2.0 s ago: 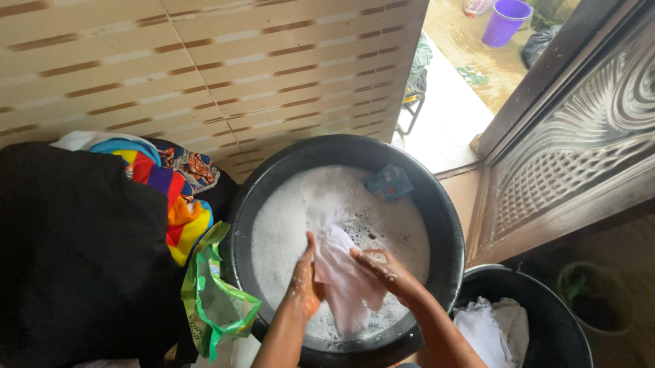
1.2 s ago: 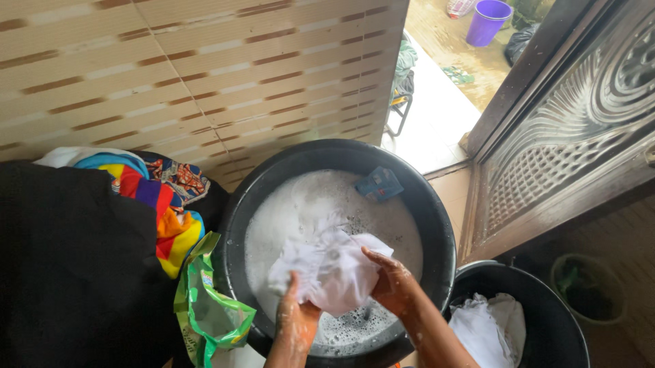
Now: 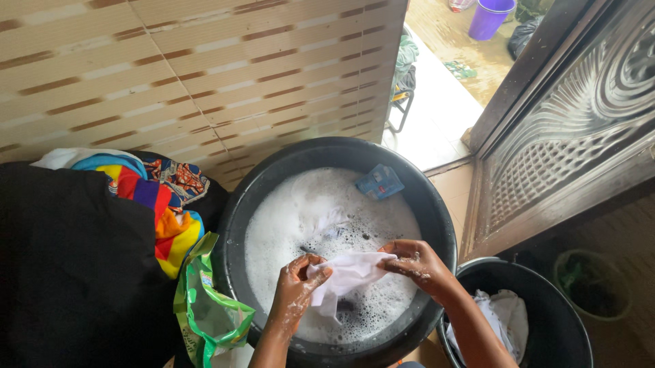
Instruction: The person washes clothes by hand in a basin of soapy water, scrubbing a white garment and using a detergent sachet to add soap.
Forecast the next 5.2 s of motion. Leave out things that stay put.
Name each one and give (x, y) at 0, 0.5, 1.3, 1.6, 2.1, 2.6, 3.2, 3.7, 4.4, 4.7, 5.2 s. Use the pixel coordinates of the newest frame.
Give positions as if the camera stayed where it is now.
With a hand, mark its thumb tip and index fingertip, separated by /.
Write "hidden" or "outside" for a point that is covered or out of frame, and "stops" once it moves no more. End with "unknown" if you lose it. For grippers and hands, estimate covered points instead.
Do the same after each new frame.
small white garment: (346, 278) (346, 280) (350, 294) (348, 298) (347, 297) (316, 303) (331, 268) (353, 280) (340, 272) (368, 250) (337, 259)
left hand: (331, 272)/(326, 266) (315, 279)/(317, 273) (330, 281)/(340, 279) (342, 274)/(351, 270) (311, 269)/(320, 266) (287, 274)/(296, 269) (313, 255)/(322, 248) (325, 237)/(339, 250) (345, 276)/(335, 259) (328, 249)/(317, 253) (315, 243)/(317, 248)
right hand: (381, 264)/(380, 259) (393, 256)/(394, 247) (363, 245)/(359, 262) (333, 263)/(327, 256) (291, 310)/(289, 297) (330, 240)/(317, 247) (331, 242)/(336, 235) (316, 266)/(310, 257) (322, 217)/(328, 229) (301, 257)/(301, 256) (381, 225)/(369, 242)

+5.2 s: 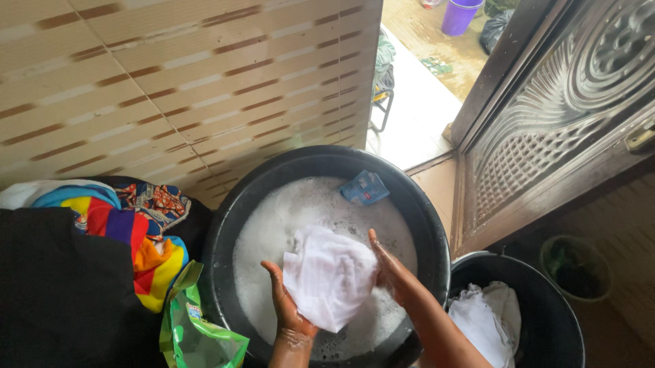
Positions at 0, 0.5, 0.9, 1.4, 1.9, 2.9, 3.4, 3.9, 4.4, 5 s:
small white garment: (327, 276) (312, 258) (315, 257) (330, 288) (326, 293) (330, 313) (339, 293) (346, 319) (331, 318) (376, 288)
left hand: (303, 263)/(306, 265) (312, 259)/(332, 265) (309, 261)/(328, 269) (289, 271)/(297, 281) (305, 279)/(318, 292) (323, 276)/(336, 291) (294, 272)/(310, 290) (324, 268)/(329, 297) (302, 272)/(314, 286) (333, 311)/(326, 294)
right hand: (371, 237)/(360, 254) (284, 286)/(299, 269) (320, 269)/(317, 276) (384, 239)/(354, 261) (330, 256)/(324, 255) (316, 279)/(327, 260) (366, 276)/(365, 266) (324, 275)/(329, 293) (328, 263)/(325, 279) (395, 250)/(386, 246)

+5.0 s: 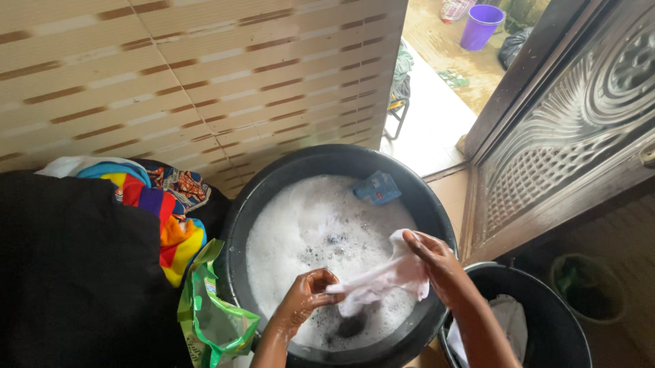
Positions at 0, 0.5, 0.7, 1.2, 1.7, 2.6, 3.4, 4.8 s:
small white garment: (387, 276) (370, 297) (353, 306) (349, 304) (379, 296) (357, 302) (353, 294) (352, 290)
left hand: (344, 295)/(338, 281) (354, 289)/(364, 262) (337, 290)/(343, 265) (331, 286)/(334, 288) (341, 265)/(348, 276) (333, 244)/(333, 271) (343, 274)/(349, 275) (337, 265)/(341, 263)
right hand: (407, 239)/(398, 237) (375, 270)/(373, 266) (364, 298)/(363, 294) (355, 293)/(355, 283) (332, 277)/(331, 281) (335, 276)/(349, 278) (378, 261)/(372, 267) (352, 270)/(355, 267)

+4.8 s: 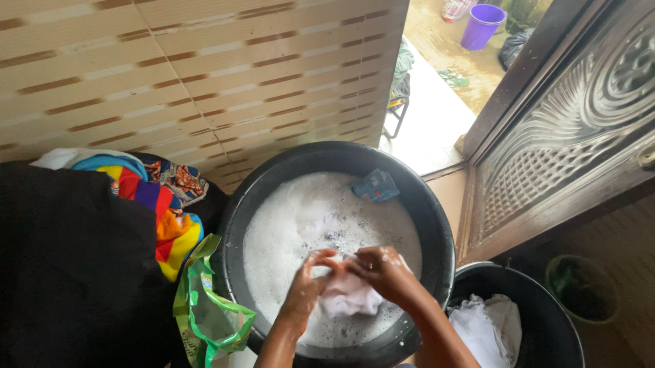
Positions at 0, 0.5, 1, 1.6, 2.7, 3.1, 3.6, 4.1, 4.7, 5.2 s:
small white garment: (349, 291) (356, 274) (340, 287) (337, 290) (361, 281) (365, 287) (356, 289) (377, 280) (349, 287) (358, 290)
left hand: (334, 266)/(339, 263) (344, 265)/(348, 261) (338, 269)/(343, 268) (309, 285)/(307, 277) (357, 278)/(348, 268) (358, 288)/(339, 272) (340, 264)/(346, 269) (345, 262)/(354, 268) (339, 276)/(337, 270) (334, 264)/(342, 265)
right hand: (349, 271)/(352, 268) (361, 239)/(369, 245) (301, 297)/(300, 293) (345, 244)/(340, 242) (355, 298)/(361, 268) (372, 256)/(372, 257) (380, 236)/(380, 267) (316, 267)/(311, 266) (369, 295)/(373, 276) (321, 268)/(322, 263)

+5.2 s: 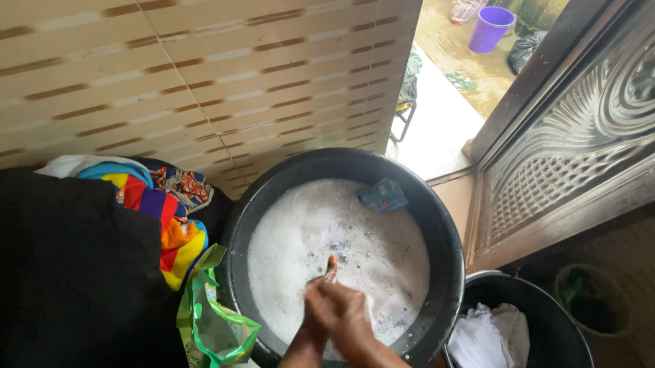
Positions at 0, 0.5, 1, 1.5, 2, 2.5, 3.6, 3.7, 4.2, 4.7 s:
small white garment: (363, 305) (334, 308) (336, 319) (338, 285) (336, 274) (342, 296) (351, 293) (352, 290) (332, 317) (324, 275)
blue detergent sachet: (383, 196) (383, 196) (383, 196) (383, 196) (383, 196) (383, 196) (383, 196) (383, 196) (380, 201) (396, 230)
left hand: (339, 276)/(347, 277) (305, 270)/(314, 288) (303, 272)/(298, 284) (308, 266)/(311, 268) (336, 253)/(350, 260) (329, 268)/(331, 268) (340, 272)/(337, 267) (341, 273)/(337, 267) (332, 293)/(326, 291) (333, 276)/(328, 278)
right hand: (325, 281)/(327, 275) (347, 248)/(343, 262) (337, 282)/(348, 280) (355, 262)/(366, 253) (313, 295)/(314, 279) (343, 239)/(345, 263) (362, 255)/(351, 269) (358, 258)/(346, 269) (389, 203)/(399, 218) (404, 210)/(400, 203)

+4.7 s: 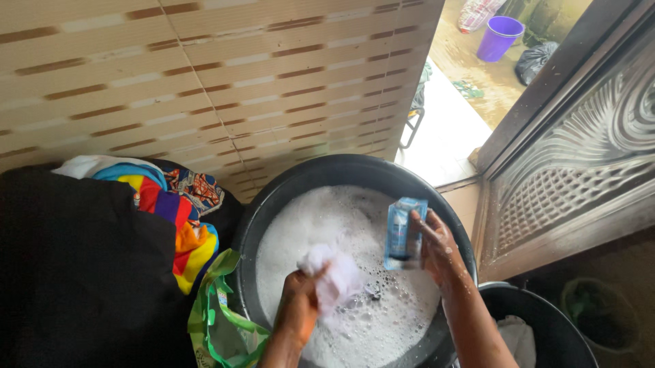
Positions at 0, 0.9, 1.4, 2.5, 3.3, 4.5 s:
small white garment: (332, 278) (353, 291) (356, 294) (358, 284) (354, 283) (360, 284)
blue detergent sachet: (405, 234) (402, 300) (407, 299) (412, 298) (400, 274) (408, 264)
left hand: (342, 280)/(336, 281) (357, 292)/(359, 270) (363, 306)/(364, 271) (375, 286)/(368, 267) (341, 260)/(352, 259) (358, 254)/(373, 258)
right hand: (414, 214)/(409, 206) (387, 291)/(392, 267) (395, 290)/(398, 259) (400, 291)/(401, 266) (416, 287)/(414, 273) (424, 266)/(428, 253)

